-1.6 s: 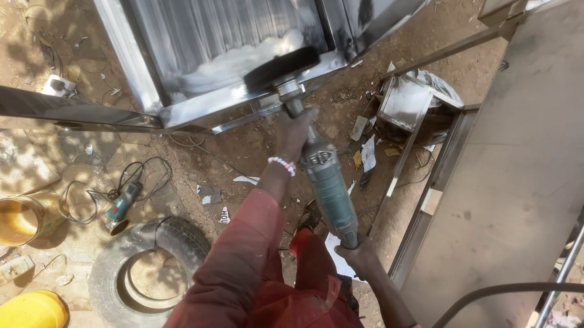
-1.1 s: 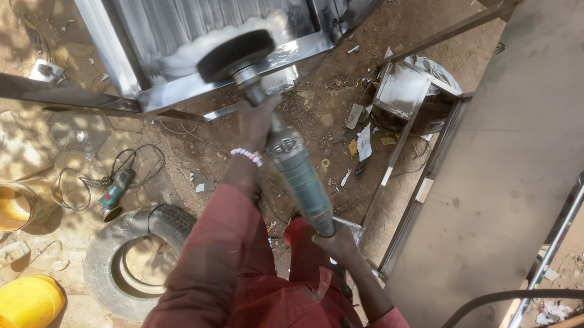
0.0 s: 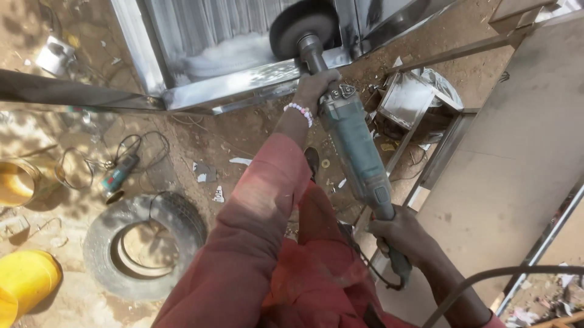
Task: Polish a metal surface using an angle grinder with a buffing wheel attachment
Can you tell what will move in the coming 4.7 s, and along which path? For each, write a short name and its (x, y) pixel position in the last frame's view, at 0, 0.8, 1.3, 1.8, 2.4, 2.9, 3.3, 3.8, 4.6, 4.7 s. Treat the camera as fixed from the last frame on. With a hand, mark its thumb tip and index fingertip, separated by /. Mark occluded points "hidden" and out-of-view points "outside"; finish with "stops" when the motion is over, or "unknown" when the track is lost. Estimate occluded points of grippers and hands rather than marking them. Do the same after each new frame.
teal grinder with black buffing wheel: (344, 113) (263, 121) (271, 124) (335, 113) (276, 111) (331, 98) (273, 106) (346, 106) (378, 120) (373, 122)
left hand: (345, 73)/(329, 74) (265, 84)/(256, 86) (274, 78)/(254, 80) (332, 76)/(323, 77) (273, 68)/(255, 77) (329, 60)/(314, 69) (272, 67)/(255, 77) (328, 70)/(326, 77) (380, 81)/(365, 81) (377, 84)/(360, 84)
right hand: (366, 225)/(370, 224) (295, 243)/(299, 234) (309, 239)/(312, 231) (359, 223)/(363, 221) (330, 215)/(330, 210) (357, 209)/(364, 205) (332, 209)/(334, 206) (383, 226)/(387, 222) (398, 236)/(403, 236) (394, 237)/(398, 236)

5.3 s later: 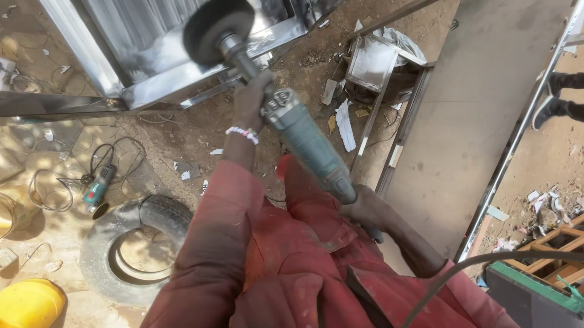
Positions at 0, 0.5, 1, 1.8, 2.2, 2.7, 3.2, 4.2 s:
teal grinder with black buffing wheel: (289, 118) (222, 142) (289, 140) (318, 122) (227, 136) (260, 142) (285, 132) (333, 115)
left hand: (285, 76)/(268, 76) (207, 99)/(190, 99) (276, 94)/(262, 96) (291, 67)/(277, 71) (195, 91)/(183, 94) (226, 94)/(217, 96) (256, 86)/(246, 88) (316, 64)/(300, 67)
right hand: (340, 211)/(342, 205) (289, 219)/(293, 212) (343, 226)/(346, 221) (376, 203)/(383, 195) (300, 208)/(303, 196) (325, 214)/(330, 204) (344, 203)/(343, 198) (376, 191)/(378, 186)

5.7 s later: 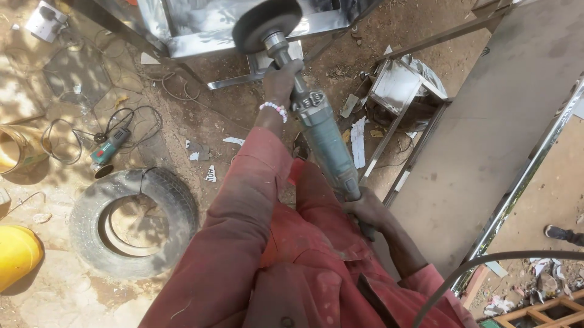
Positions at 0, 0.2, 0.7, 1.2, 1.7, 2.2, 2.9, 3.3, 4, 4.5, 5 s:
teal grinder with black buffing wheel: (316, 116) (278, 122) (279, 107) (281, 78) (323, 79) (338, 66) (341, 69) (328, 55) (316, 58) (311, 85) (297, 81)
small green polishing compound bar: hidden hidden hidden hidden hidden hidden hidden (255, 107) (324, 113) (367, 116) (303, 56)
left hand: (303, 69)/(294, 68) (270, 70)/(251, 78) (188, 198)/(187, 197) (206, 273)/(208, 273) (208, 270)/(218, 269) (219, 234)/(224, 230) (219, 241)/(218, 240) (279, 110)/(273, 114) (323, 23)/(310, 31) (315, 39)/(316, 39) (299, 35)/(297, 36)
right hand: (347, 210)/(352, 206) (315, 214)/(320, 209) (307, 207)/(312, 205) (310, 181)/(313, 186) (340, 182)/(346, 180) (355, 169)/(356, 160) (355, 171)/(359, 162) (335, 158)/(341, 152) (318, 165)/(325, 162) (366, 105)/(352, 122) (295, 48)/(289, 57)

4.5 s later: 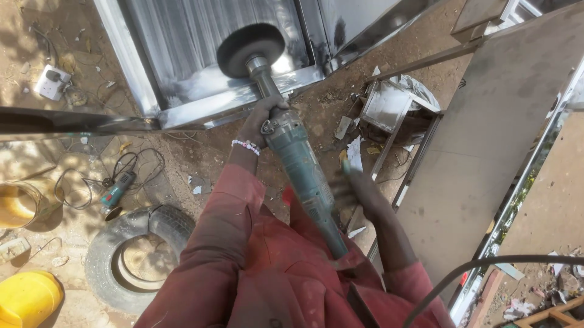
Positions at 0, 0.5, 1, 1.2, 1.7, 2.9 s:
teal grinder with black buffing wheel: (289, 144) (273, 151) (254, 162) (246, 160) (224, 185) (234, 174)
small green polishing compound bar: (346, 167) (281, 115) hidden hidden hidden hidden
left hand: (289, 104)/(290, 102) (270, 111)/(269, 111) (249, 117)/(247, 117) (241, 119)/(239, 117) (222, 146)/(220, 145) (234, 127)/(233, 131)
right hand: (341, 161)/(334, 169) (272, 109)/(268, 116) (346, 293)/(342, 298) (328, 299)/(324, 288) (311, 273)/(310, 271) (333, 268)/(329, 265)

